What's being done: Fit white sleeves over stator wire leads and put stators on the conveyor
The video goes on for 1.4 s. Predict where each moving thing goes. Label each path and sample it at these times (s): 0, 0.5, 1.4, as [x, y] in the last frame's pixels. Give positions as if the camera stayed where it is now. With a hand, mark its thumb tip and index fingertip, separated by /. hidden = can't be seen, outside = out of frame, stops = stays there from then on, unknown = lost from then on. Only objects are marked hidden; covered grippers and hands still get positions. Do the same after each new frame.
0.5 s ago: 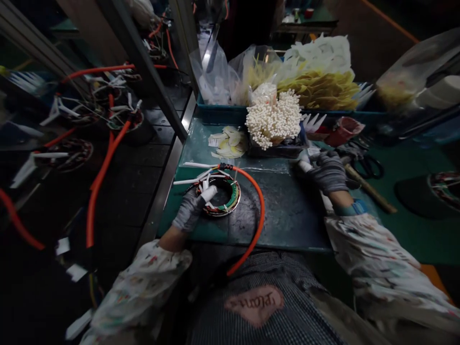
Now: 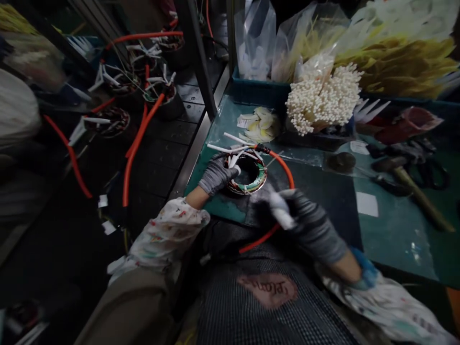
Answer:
wound stator with orange cable and white sleeves: [247, 172] [253, 202] [281, 189]
small translucent glue bottle: [277, 203] [274, 225] [301, 209]
thin white cable tie: [246, 191] [263, 243] [284, 215]
left hand: [241, 170]/[245, 155] [254, 212]/[260, 194] [293, 169]/[289, 161]
right hand: [282, 204]/[280, 195] [263, 227]/[262, 216] [288, 208]/[287, 200]

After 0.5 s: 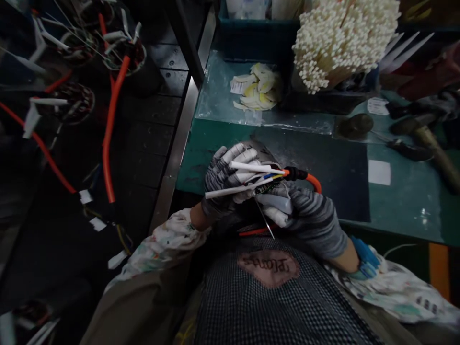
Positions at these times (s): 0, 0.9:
wound stator with orange cable and white sleeves: [253, 179] [284, 162]
small translucent glue bottle: [277, 202] [308, 182]
thin white cable tie: [266, 221] [288, 191]
left hand: [255, 191]/[260, 170] [299, 136]/[294, 127]
right hand: [266, 205]/[263, 193] [293, 183]/[291, 174]

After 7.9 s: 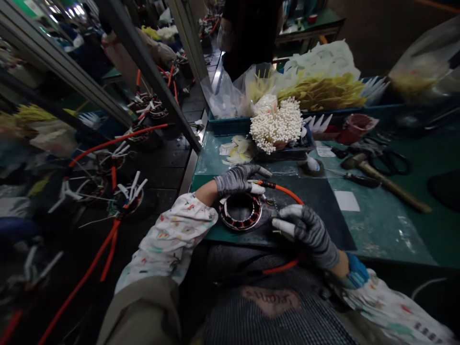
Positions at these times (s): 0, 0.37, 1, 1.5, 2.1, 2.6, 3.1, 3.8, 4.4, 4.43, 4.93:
wound stator with orange cable and white sleeves: [241, 208] [256, 216] [253, 212] [237, 210] [239, 207] [246, 208] [240, 205] [239, 208] [244, 211] [243, 212] [252, 226]
curved green circuit board: hidden hidden [288, 190] [278, 194] [267, 199] [279, 184] [256, 195] [244, 209] [237, 220] [237, 221] hidden
left hand: [262, 192]/[270, 176] [289, 240]/[280, 205] [262, 222]/[269, 203] [230, 147]/[225, 142] [200, 149]/[205, 140] [253, 231]/[255, 217] [255, 226]/[257, 219] [247, 230]/[252, 224] [237, 205]/[241, 186] [237, 205]/[242, 186] [256, 256]/[239, 205]
right hand: [281, 225]/[273, 223] [288, 221]/[286, 214] [284, 191]/[282, 190] [250, 221]/[243, 219] [267, 207]/[261, 202] [282, 184]/[275, 189] [256, 204]/[249, 200] [248, 215]/[236, 207] [238, 225]/[235, 218] [238, 226]/[235, 219] [259, 244]/[246, 243]

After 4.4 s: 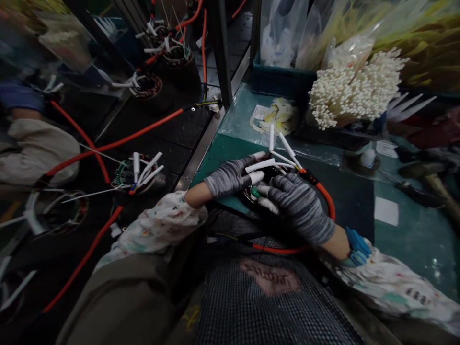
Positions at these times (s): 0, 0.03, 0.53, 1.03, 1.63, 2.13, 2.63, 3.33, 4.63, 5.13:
wound stator with orange cable and white sleeves: [266, 186] [265, 186] [271, 203] [273, 206] [287, 208] [288, 207] [302, 204] [293, 199] [251, 173] [254, 175]
curved green circuit board: [255, 193] [255, 194] hidden hidden hidden hidden [281, 218] [273, 212] [258, 182] [261, 184]
left hand: [261, 178]/[269, 158] [260, 177]/[271, 158] [267, 233]/[269, 178] [266, 223]/[266, 181] [275, 225]/[294, 190] [292, 229]/[275, 185] [290, 221]/[291, 179] [287, 215]/[284, 174] [258, 192]/[255, 188] [263, 190]/[255, 189]
right hand: [256, 198]/[253, 191] [256, 199]/[253, 192] [273, 223]/[259, 217] [288, 235]/[269, 234] [290, 220]/[306, 177] [287, 216]/[318, 182] [303, 210]/[324, 173] [294, 206]/[288, 193] [253, 145]/[261, 141] unknown

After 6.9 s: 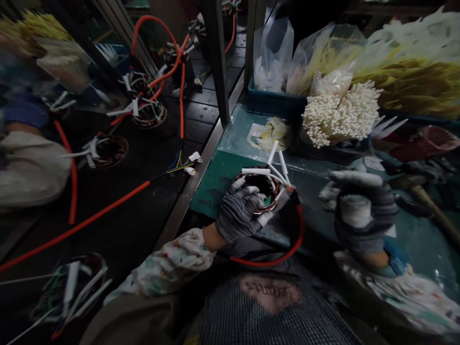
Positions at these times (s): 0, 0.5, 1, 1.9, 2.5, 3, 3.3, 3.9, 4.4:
wound stator with orange cable and white sleeves: [259, 192] [258, 192] [256, 193] [257, 191] [257, 192] [258, 187] [255, 187] stops
curved green circuit board: [267, 200] [266, 200] [266, 200] [265, 200] [265, 203] [262, 199] [262, 199] [266, 190] [266, 190]
thin white cable tie: [267, 196] [261, 189] [267, 194] [275, 196] [277, 197] [275, 184] [273, 177] [274, 172] [273, 172]
thin white cable tie: hidden hidden hidden hidden hidden hidden hidden [313, 198] [272, 220]
left hand: [270, 211]/[264, 207] [269, 213]/[264, 205] [269, 210]/[266, 206] [267, 210]/[267, 201] [256, 210]/[260, 205] [241, 202]/[248, 200] [250, 203]/[247, 201] [259, 205]/[249, 200] [255, 209]/[252, 201]
right hand: [336, 189]/[328, 174] [273, 211]/[263, 205] [271, 177]/[266, 185] [274, 217]/[269, 213] [282, 187]/[294, 165] [262, 184]/[252, 172] [304, 138]/[312, 126] [358, 158]/[354, 157] [304, 234]/[286, 241]

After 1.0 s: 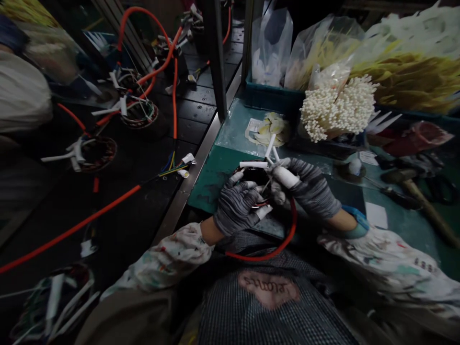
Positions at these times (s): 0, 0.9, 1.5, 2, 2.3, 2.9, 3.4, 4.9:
wound stator with orange cable and white sleeves: [254, 187] [255, 185] [255, 186] [256, 181] [253, 181] [251, 178] [250, 179] [247, 182]
curved green circuit board: [264, 194] [264, 194] [263, 197] [260, 193] [260, 193] [264, 184] [264, 184] hidden
thin white cable tie: [266, 187] [273, 189] [275, 191] [273, 178] [271, 171] [272, 166] stops
thin white cable tie: hidden hidden hidden hidden hidden [311, 189] [270, 213] [258, 199]
left hand: [267, 203]/[264, 199] [265, 203]/[266, 194] [254, 204]/[259, 199] [239, 196]/[246, 194] [248, 197]/[245, 195] [257, 199]/[247, 194] stops
right hand: [269, 170]/[264, 178] [273, 210]/[267, 206] [280, 180]/[292, 158] [260, 177]/[250, 166] [302, 132]/[310, 120] [356, 148]/[352, 147] [302, 225]/[284, 232] [258, 189]/[255, 186]

